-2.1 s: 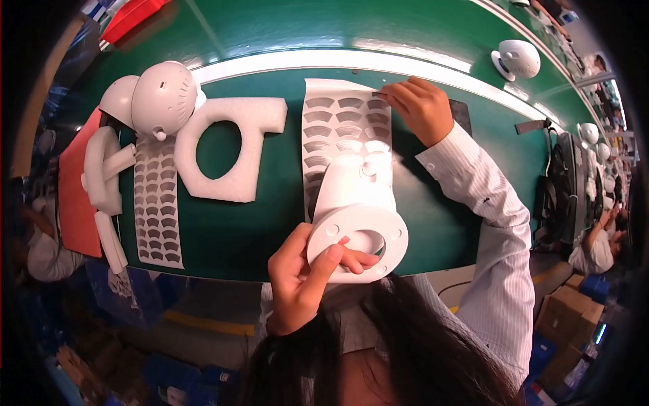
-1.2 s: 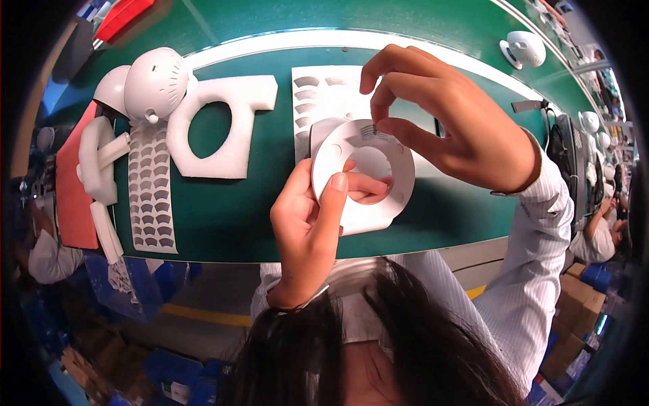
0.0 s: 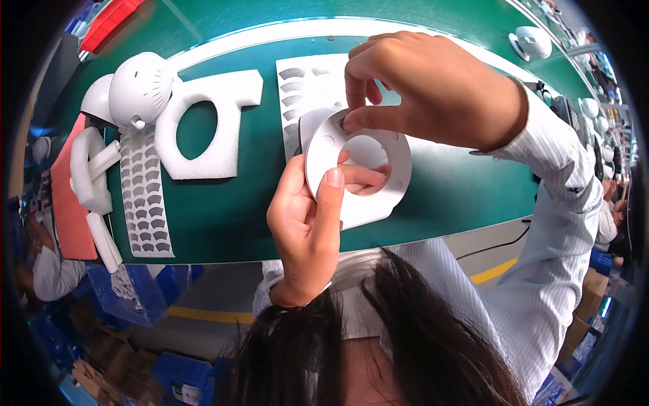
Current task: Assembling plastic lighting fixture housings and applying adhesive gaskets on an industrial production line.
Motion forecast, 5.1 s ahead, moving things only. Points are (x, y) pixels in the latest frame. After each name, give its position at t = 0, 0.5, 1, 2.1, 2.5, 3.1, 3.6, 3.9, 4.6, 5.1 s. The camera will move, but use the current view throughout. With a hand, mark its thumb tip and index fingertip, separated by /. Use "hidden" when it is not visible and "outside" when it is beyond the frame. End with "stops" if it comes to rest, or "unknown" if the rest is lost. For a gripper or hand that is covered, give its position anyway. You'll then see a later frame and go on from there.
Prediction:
white round housing with ring base: (355, 165) (352, 162) (341, 160) (352, 146) (341, 146) (332, 118) (312, 83) outside outside outside
white round housing with ring base: (142, 90) (142, 90) (142, 90) (142, 90) (142, 90) (142, 90) (142, 90) (142, 88) (176, 81) (321, 181)
small gray curved sticker: (345, 125) (366, 140) (371, 113) (381, 120) (378, 116) (363, 110) hidden hidden hidden hidden
left hand: (333, 165)/(344, 152) (325, 168)/(338, 152) (320, 172)/(336, 155) (364, 165)/(356, 149) (362, 167)/(355, 149) (339, 172)/(335, 148) (225, 170)/(265, 150) (169, 92)/(138, 80) (194, 152)/(112, 132) (312, 210)/(306, 175)
right hand: (352, 120)/(365, 95) (363, 120)/(391, 99) (392, 125)/(381, 108) (401, 117)/(400, 119) (397, 119)/(397, 125) (381, 105)/(363, 54) (440, 86)/(351, 33) outside (311, 36)/(265, 84) (344, 84)/(325, 82)

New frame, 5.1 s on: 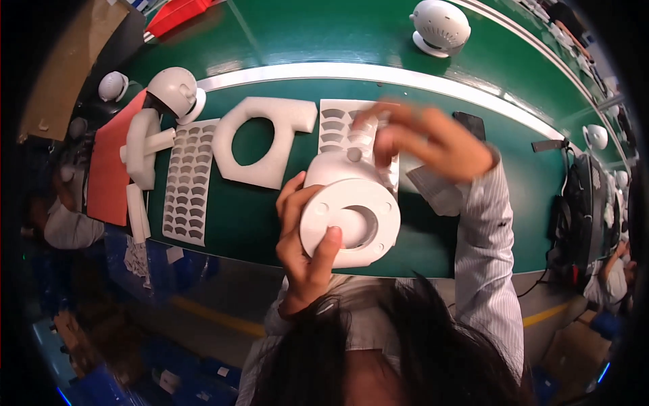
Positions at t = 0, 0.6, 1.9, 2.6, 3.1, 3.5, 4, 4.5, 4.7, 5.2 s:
wide sheet of gray curved stickers: (347, 140) (343, 153) (348, 156) (353, 158) (349, 157) (350, 156) (354, 158) (351, 157) (350, 156) (355, 150)
left hand: (338, 230)/(338, 201) (355, 238)/(353, 213) unknown
right hand: (382, 133)/(367, 128) (339, 123)/(340, 109) (350, 119)/(350, 114) (353, 121)/(359, 114) (351, 121)/(347, 115) (349, 119)/(347, 113) (351, 118)/(354, 111) (352, 118)/(351, 111) (351, 120)/(348, 115) (342, 114)/(343, 112)

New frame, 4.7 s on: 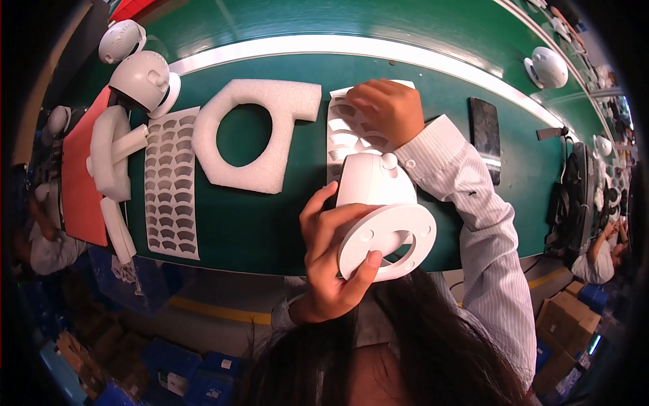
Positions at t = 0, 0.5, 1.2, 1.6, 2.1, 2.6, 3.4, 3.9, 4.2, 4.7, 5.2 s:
white round housing with ring base: (383, 216) (383, 214) (385, 214) (395, 202) (395, 209) (395, 205) (393, 205) (434, 155) outside outside outside
white round housing with ring base: (122, 42) (122, 42) (122, 42) (122, 42) (122, 42) (122, 42) (122, 42) (122, 42) (122, 42) (122, 42) (267, 27)
wide sheet of gray curved stickers: (358, 145) (365, 138) (368, 131) (365, 162) stops
small gray curved sticker: hidden hidden (343, 90) (415, 157) (402, 170) (405, 166) hidden hidden hidden hidden hidden
left hand: (379, 257)/(372, 220) (378, 243)/(376, 215) (379, 240)/(377, 211) (385, 209)/(376, 176) (387, 209)/(378, 178) (386, 208)/(377, 177) (379, 211)/(369, 180) (340, 211)/(334, 161) (309, 215)/(312, 209) (289, 226)/(293, 220) (271, 223)/(263, 206)
right hand: (357, 103)/(356, 97) (350, 97)/(351, 94) (355, 95)/(354, 87) (432, 155)/(435, 147) (412, 163)/(410, 142) (406, 157)/(406, 134) (400, 166)/(386, 106) (505, 163)/(449, 62) (410, 0)/outside outside (347, 56)/(332, 4)

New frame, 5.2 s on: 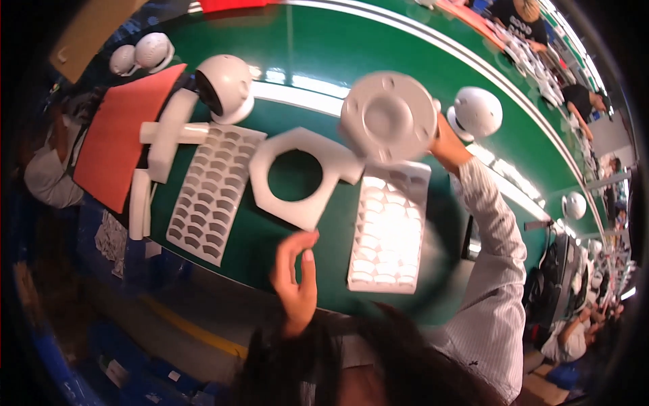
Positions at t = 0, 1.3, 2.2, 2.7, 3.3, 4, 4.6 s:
white round housing with ring base: (389, 118) (410, 278) (406, 277) (405, 277) (410, 280) (408, 278) (412, 273)
wide sheet of gray curved stickers: (389, 227) (383, 221) (389, 217) (384, 218) (414, 220) stops
left hand: (314, 252)/(312, 237) (391, 303)/(387, 302) (387, 302)/(384, 300) (386, 301)/(383, 301) (389, 305)/(385, 303) (386, 303)/(383, 301) (391, 300)/(387, 300)
right hand: (406, 143)/(404, 94) (395, 187)/(401, 168) (401, 177)/(407, 153) (395, 180)/(402, 165) (413, 166)/(412, 157) (430, 199)/(435, 176) (432, 186)/(433, 180)

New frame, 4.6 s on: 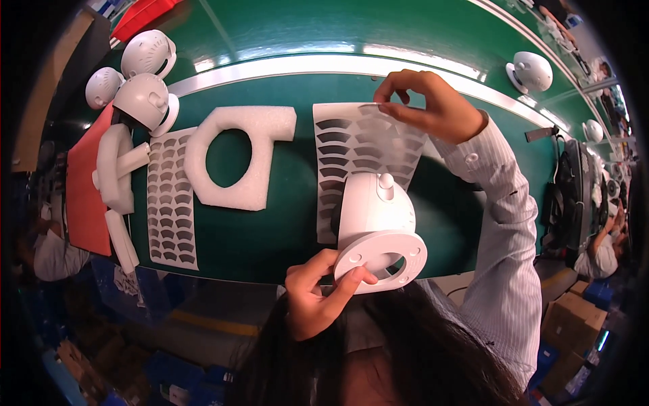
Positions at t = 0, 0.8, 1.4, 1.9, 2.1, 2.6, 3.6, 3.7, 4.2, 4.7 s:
white round housing with ring base: (378, 231) (387, 233) (383, 232) (383, 232) (389, 226) (404, 215) (402, 215) (404, 213) (395, 213) (407, 18)
wide sheet of gray curved stickers: (365, 159) (358, 156) (350, 156) (349, 153) (350, 144) stops
small gray curved sticker: (371, 109) (357, 98) (350, 108) (370, 81) (381, 67) (397, 178) (394, 172) (396, 171) (391, 173) hidden
left hand: (362, 269)/(358, 269) (366, 255)/(365, 255) (363, 250)/(364, 253) (362, 247)/(362, 250) (368, 223)/(365, 223) (378, 200)/(366, 193) (380, 204)/(371, 196) (380, 203)/(371, 195) (356, 212)/(359, 199) (330, 178)/(326, 157)
right hand: (382, 115)/(382, 107) (361, 103)/(363, 99) (358, 106)/(356, 96) (363, 98)/(358, 91) (391, 76)/(387, 73) (414, 175)/(420, 167) (401, 166)/(412, 151) (404, 165)/(412, 141) (450, 168)/(418, 139) (411, 47)/outside

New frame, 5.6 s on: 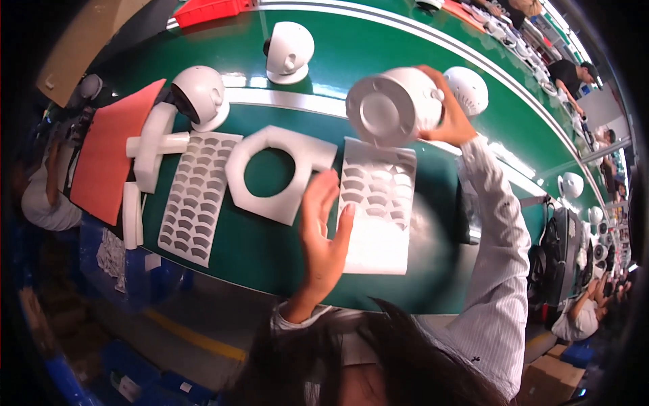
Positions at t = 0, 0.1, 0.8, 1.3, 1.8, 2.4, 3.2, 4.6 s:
white round housing with ring base: (396, 106) (405, 167) (397, 246) (395, 247) (395, 248) (394, 246) (397, 241) (418, 227)
wide sheet of gray curved stickers: (376, 206) (376, 206) (367, 195) (366, 197) (368, 197) (368, 196) (367, 184) (384, 182)
small gray curved sticker: hidden hidden hidden (401, 170) (404, 172) (403, 171) (407, 152) (428, 203)
left hand: (356, 207)/(337, 177) (365, 210)/(349, 183) (380, 271)/(377, 277) (377, 271)/(374, 276) (374, 272)/(369, 275) (373, 270)/(369, 273) (376, 255)/(375, 258) (403, 223)/(383, 245)
right hand: (415, 138)/(416, 69) (431, 194)/(410, 108) (400, 166)/(402, 153) (408, 170)/(411, 160) (411, 167)/(410, 161) (408, 168)/(412, 164) (416, 152)/(414, 146) (430, 202)/(437, 194)

